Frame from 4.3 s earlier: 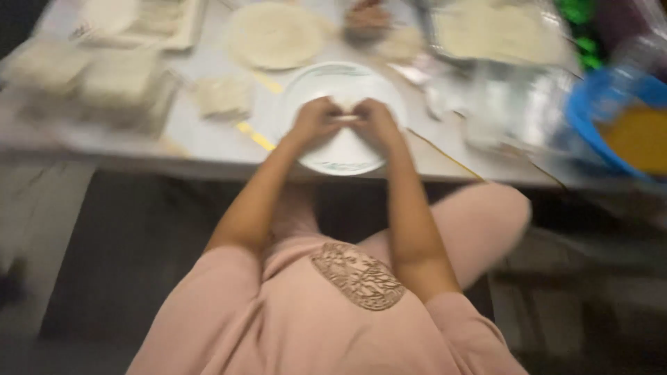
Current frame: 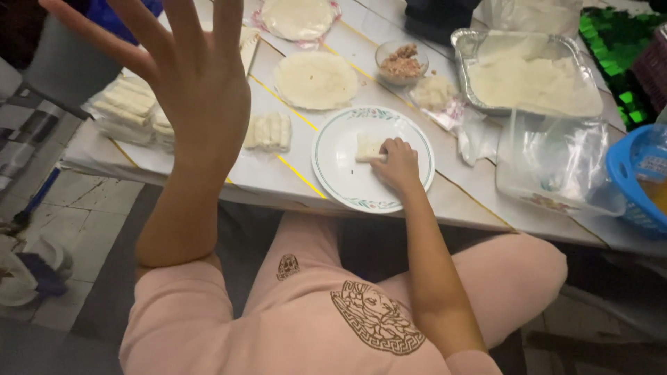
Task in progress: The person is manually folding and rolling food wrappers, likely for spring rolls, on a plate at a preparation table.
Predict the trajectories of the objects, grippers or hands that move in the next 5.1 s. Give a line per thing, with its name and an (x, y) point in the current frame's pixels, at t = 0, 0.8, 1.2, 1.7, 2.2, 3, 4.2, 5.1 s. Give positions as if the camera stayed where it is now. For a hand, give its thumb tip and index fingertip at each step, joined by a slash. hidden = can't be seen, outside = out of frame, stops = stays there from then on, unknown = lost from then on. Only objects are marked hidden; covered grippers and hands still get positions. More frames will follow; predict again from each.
left hand: (157, 59)/outside (258, 147)/(317, 107) (250, 140)/(292, 72) (276, 183)/(249, 124) (236, 198)/(150, 179) (150, 162)/(75, 183) (361, 160)/(366, 156) (355, 162)/(364, 156)

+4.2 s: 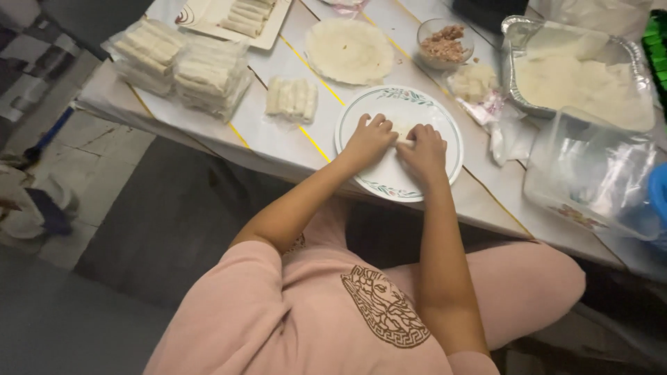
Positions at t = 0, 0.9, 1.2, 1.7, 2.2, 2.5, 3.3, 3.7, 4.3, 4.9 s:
left hand: (386, 142)/(392, 139) (379, 144)/(390, 139) (380, 145)/(391, 141) (387, 141)/(397, 135) (386, 148)/(401, 138) (387, 140)/(404, 131) (383, 141)/(396, 134) stops

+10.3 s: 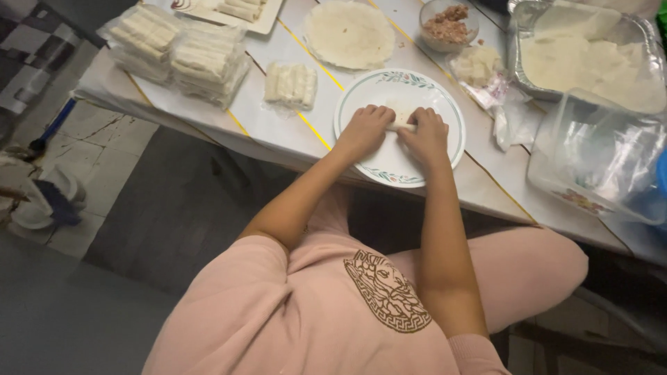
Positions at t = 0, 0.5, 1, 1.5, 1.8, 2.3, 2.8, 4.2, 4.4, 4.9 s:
partly rolled white spring roll: (401, 122) (401, 121) (398, 121) (398, 122) (401, 123) (415, 126) (411, 124) stops
left hand: (380, 129)/(390, 121) (390, 123)/(387, 121) (389, 123)/(389, 120) (384, 127)/(387, 125) (389, 141)/(392, 114) (402, 135)/(408, 124) (399, 129)/(404, 123) (401, 130)/(405, 120) (403, 131)/(406, 120) (406, 134)/(405, 121)
right hand: (396, 128)/(412, 124) (397, 129)/(413, 124) (404, 129)/(407, 122) (403, 132)/(408, 116) (410, 134)/(420, 111) (426, 130)/(428, 106) (422, 135)/(423, 118) (409, 125)/(416, 122) stops

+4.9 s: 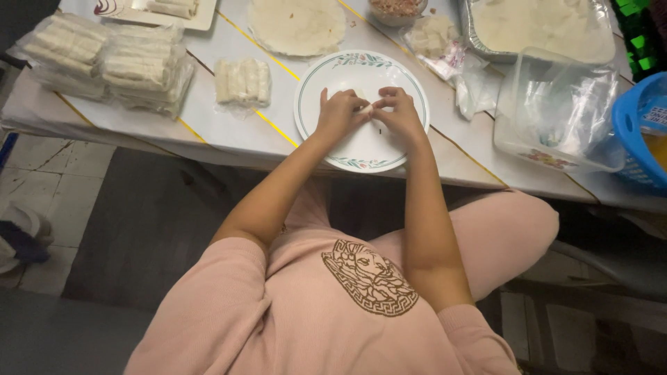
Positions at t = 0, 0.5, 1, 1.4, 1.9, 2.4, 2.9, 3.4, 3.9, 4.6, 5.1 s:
left hand: (370, 118)/(367, 105) (369, 117)/(367, 105) (369, 119)/(369, 107) (374, 119)/(369, 105) (354, 122)/(356, 113) (354, 117)/(355, 111) (353, 115)/(354, 110) (363, 116)/(365, 109) (370, 114)/(369, 112) (366, 113)/(362, 111) (365, 116)/(363, 110)
right hand: (370, 113)/(375, 105) (372, 113)/(375, 106) (372, 116)/(376, 110) (374, 120)/(374, 105) (375, 120)/(375, 107) (368, 118)/(367, 108) (383, 119)/(382, 107) (380, 116)/(381, 106) (368, 112)/(373, 106) stops

